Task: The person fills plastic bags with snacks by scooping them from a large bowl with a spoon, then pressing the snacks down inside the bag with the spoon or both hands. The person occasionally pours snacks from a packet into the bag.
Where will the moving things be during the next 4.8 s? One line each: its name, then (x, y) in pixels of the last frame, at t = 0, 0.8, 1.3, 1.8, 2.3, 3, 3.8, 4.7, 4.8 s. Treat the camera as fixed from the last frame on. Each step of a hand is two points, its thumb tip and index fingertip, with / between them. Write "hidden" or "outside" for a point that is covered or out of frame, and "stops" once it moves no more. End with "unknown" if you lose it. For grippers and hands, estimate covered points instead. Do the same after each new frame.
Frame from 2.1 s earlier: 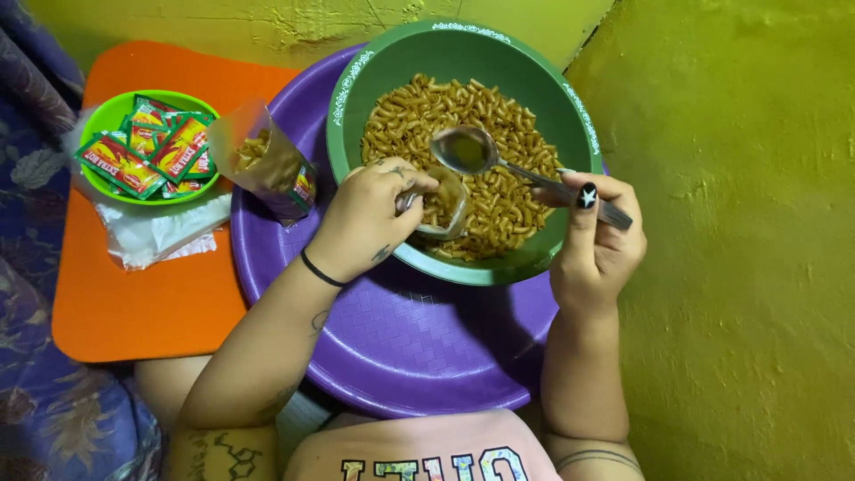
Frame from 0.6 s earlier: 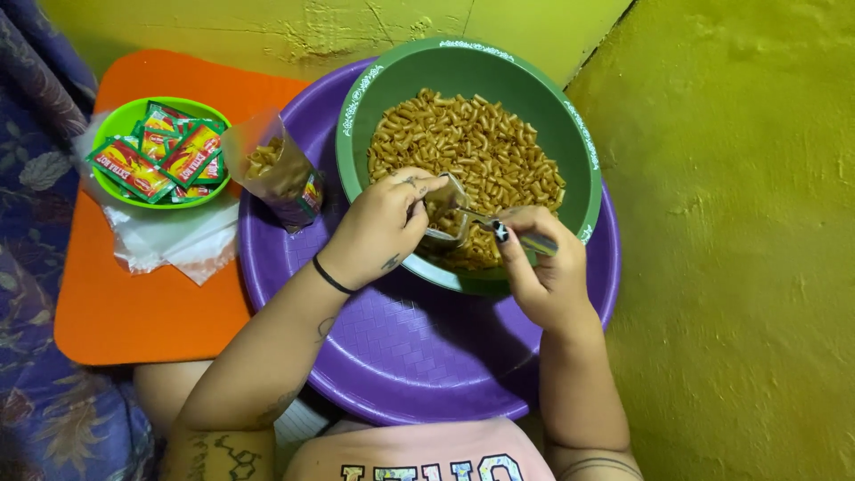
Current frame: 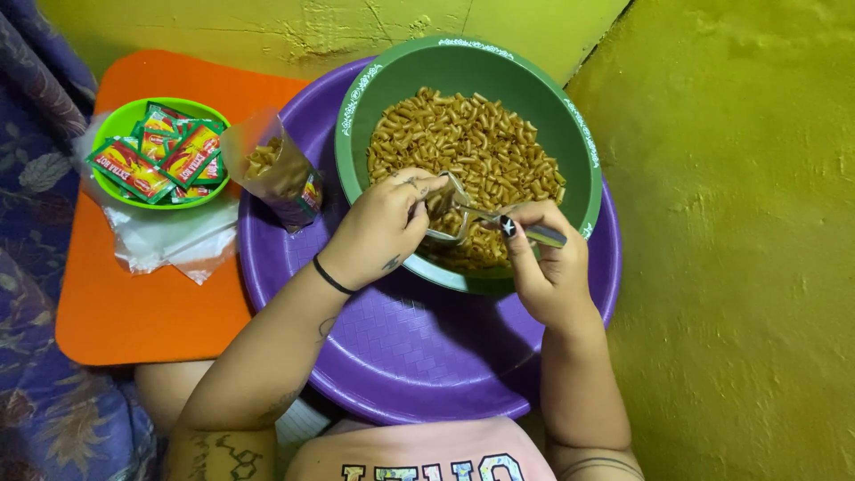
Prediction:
metal spoon: (492, 218) (512, 226) (566, 175) (532, 180) (533, 186) (501, 221) (505, 223) (489, 219) (503, 227)
left hand: (418, 206)/(447, 182) (417, 205)/(446, 186) (437, 216)/(447, 198) (419, 204)/(445, 187) (420, 209)/(441, 189) (430, 213)/(443, 193) (421, 210)/(445, 191) stops
right hand: (513, 226)/(510, 231) (531, 229)/(530, 238) (606, 173)/(589, 175) (576, 167)/(562, 167) (585, 195)/(576, 187) (522, 229)/(517, 241) (524, 226)/(516, 239) (508, 225)/(505, 237) (520, 230)/(516, 244)

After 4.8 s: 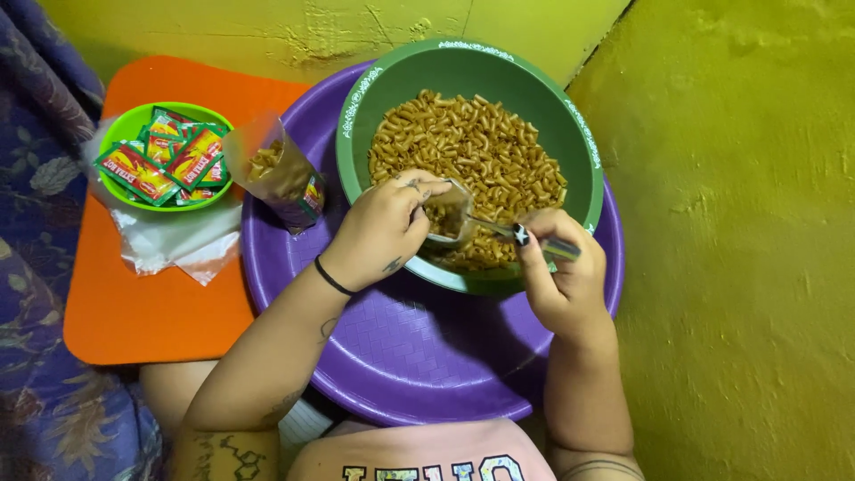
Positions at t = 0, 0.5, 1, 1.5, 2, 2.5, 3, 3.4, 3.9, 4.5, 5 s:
metal spoon: (501, 228) (490, 227) (487, 220) (486, 225) (504, 220) (560, 175) (520, 183) (563, 183) (499, 221) (495, 222) (489, 223)
right hand: (518, 231)/(515, 246) (509, 233)/(505, 246) (506, 225)/(499, 237) (509, 230)/(505, 243) (522, 225)/(516, 239) (604, 172)/(590, 169) (544, 181)/(538, 178) (612, 178)/(605, 173) (528, 232)/(518, 226) (511, 229)/(503, 240) (508, 227)/(501, 242)

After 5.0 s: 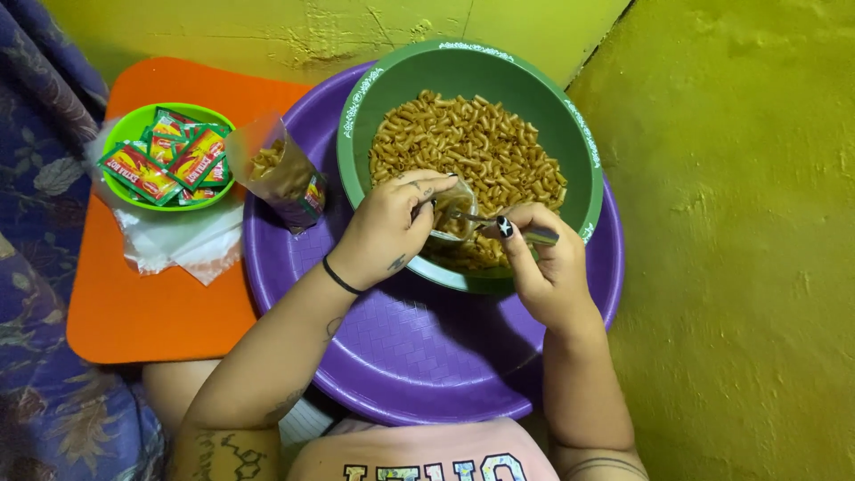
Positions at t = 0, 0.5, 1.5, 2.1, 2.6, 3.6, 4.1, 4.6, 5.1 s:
metal spoon: (489, 222) (495, 227) (494, 216) (486, 223) (505, 223) (550, 183) (545, 190) (541, 199) (504, 235)
left hand: (425, 204)/(454, 182) (423, 203)/(451, 180) (432, 207)/(456, 183) (421, 209)/(459, 197) (423, 207)/(451, 198) (430, 218)/(433, 204) (420, 214)/(435, 219) (424, 217)/(442, 194) (414, 208)/(446, 188)
right hand: (508, 225)/(501, 240) (517, 229)/(510, 244) (515, 223)/(506, 236) (503, 227)/(493, 239) (522, 223)/(508, 236) (585, 173)/(569, 176) (591, 177)/(584, 174) (602, 202)/(589, 196) (520, 244)/(514, 251)

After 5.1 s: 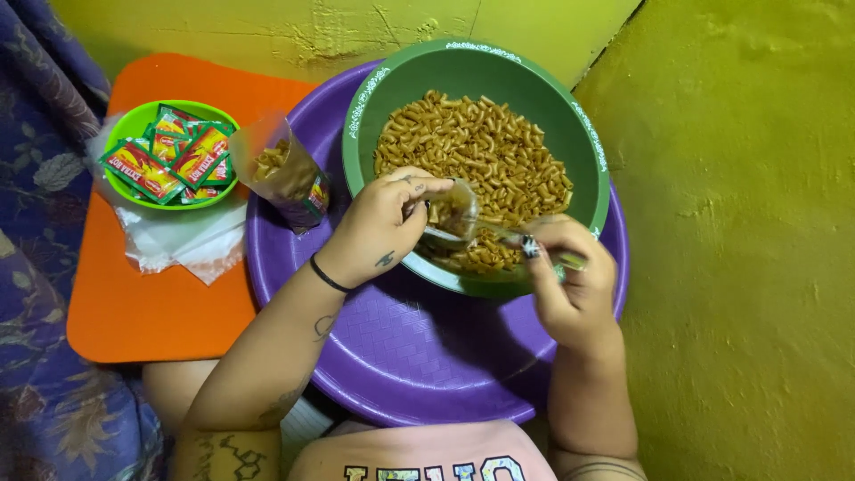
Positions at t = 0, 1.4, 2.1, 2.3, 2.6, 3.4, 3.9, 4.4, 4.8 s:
metal spoon: (509, 234) (490, 223) (499, 215) (499, 214) (507, 231) (494, 222) (526, 217) (530, 231) (534, 228)
left hand: (418, 205)/(450, 186) (422, 207)/(453, 186) (424, 204)/(455, 177) (423, 202)/(453, 177) (422, 200)/(454, 172) (426, 198)/(457, 167) (426, 200)/(458, 167) (420, 199)/(454, 166) (437, 208)/(454, 180)
right hand: (525, 243)/(519, 250) (515, 230)/(505, 245) (522, 222)/(506, 233) (524, 217)/(511, 230) (526, 238)/(516, 251) (518, 226)/(511, 239) (552, 224)/(541, 235) (555, 243)/(544, 250) (559, 240)/(549, 250)

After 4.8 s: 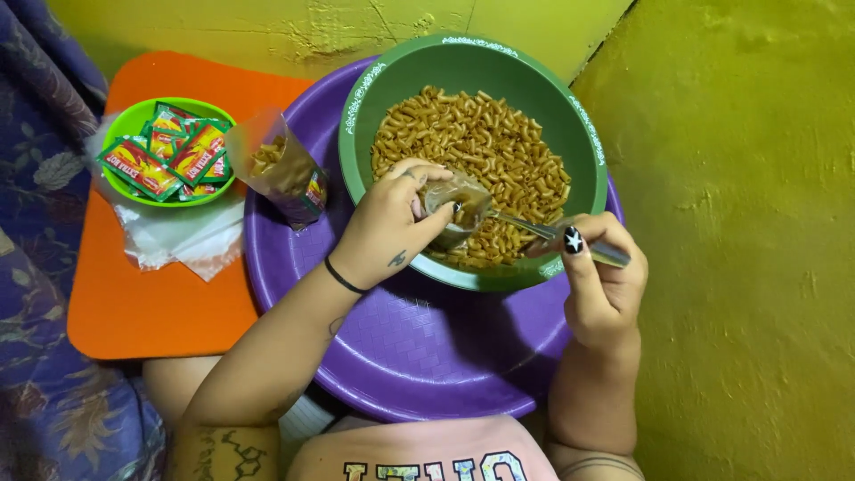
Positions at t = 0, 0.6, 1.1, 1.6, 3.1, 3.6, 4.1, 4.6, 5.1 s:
metal spoon: (534, 227) (553, 209) (546, 188) (576, 187) (520, 229) (526, 220) (517, 225) (514, 222) (528, 238)
left hand: (438, 207)/(454, 179) (428, 216)/(448, 194) (433, 206)/(437, 180) (426, 194)/(429, 173) (430, 192)/(441, 178) (423, 211)/(461, 189) (432, 210)/(452, 204) (432, 213)/(467, 199) (435, 205)/(447, 190)
right hand: (560, 239)/(550, 249) (603, 209)/(582, 220) (580, 173)/(560, 182) (642, 177)/(617, 182) (544, 232)/(531, 244) (553, 229)/(538, 237) (545, 231)/(531, 242) (543, 228)/(529, 238) (555, 240)/(545, 256)

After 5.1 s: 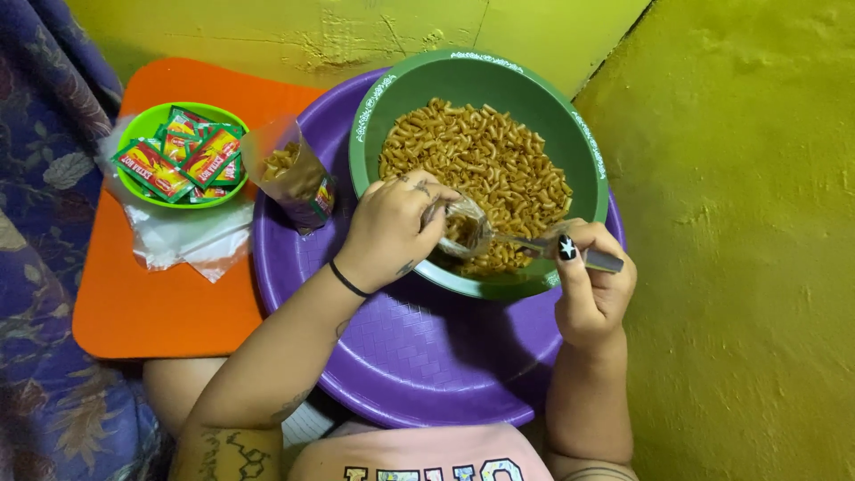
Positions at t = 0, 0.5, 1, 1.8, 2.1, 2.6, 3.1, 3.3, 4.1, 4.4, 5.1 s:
metal spoon: (532, 244) (550, 244) (536, 236) (531, 239) (516, 243) (520, 237) (521, 228) (514, 232) (592, 195) (549, 197) (572, 204)
left hand: (440, 211)/(452, 197) (444, 217)/(449, 207) (442, 218)/(446, 208) (435, 220)/(455, 214) (445, 217)/(453, 209) (446, 213)/(449, 204) (443, 216)/(450, 204) (436, 223)/(455, 205) (438, 220)/(463, 204) (441, 225)/(453, 207) (434, 207)/(451, 206)
right hand: (558, 246)/(548, 262) (575, 247)/(559, 256) (566, 235)/(549, 248) (560, 240)/(544, 253) (547, 248)/(534, 261) (544, 236)/(531, 245) (541, 231)/(526, 238) (538, 236)/(525, 242) (653, 199)/(636, 205) (582, 181)/(563, 190) (636, 194)/(610, 200)

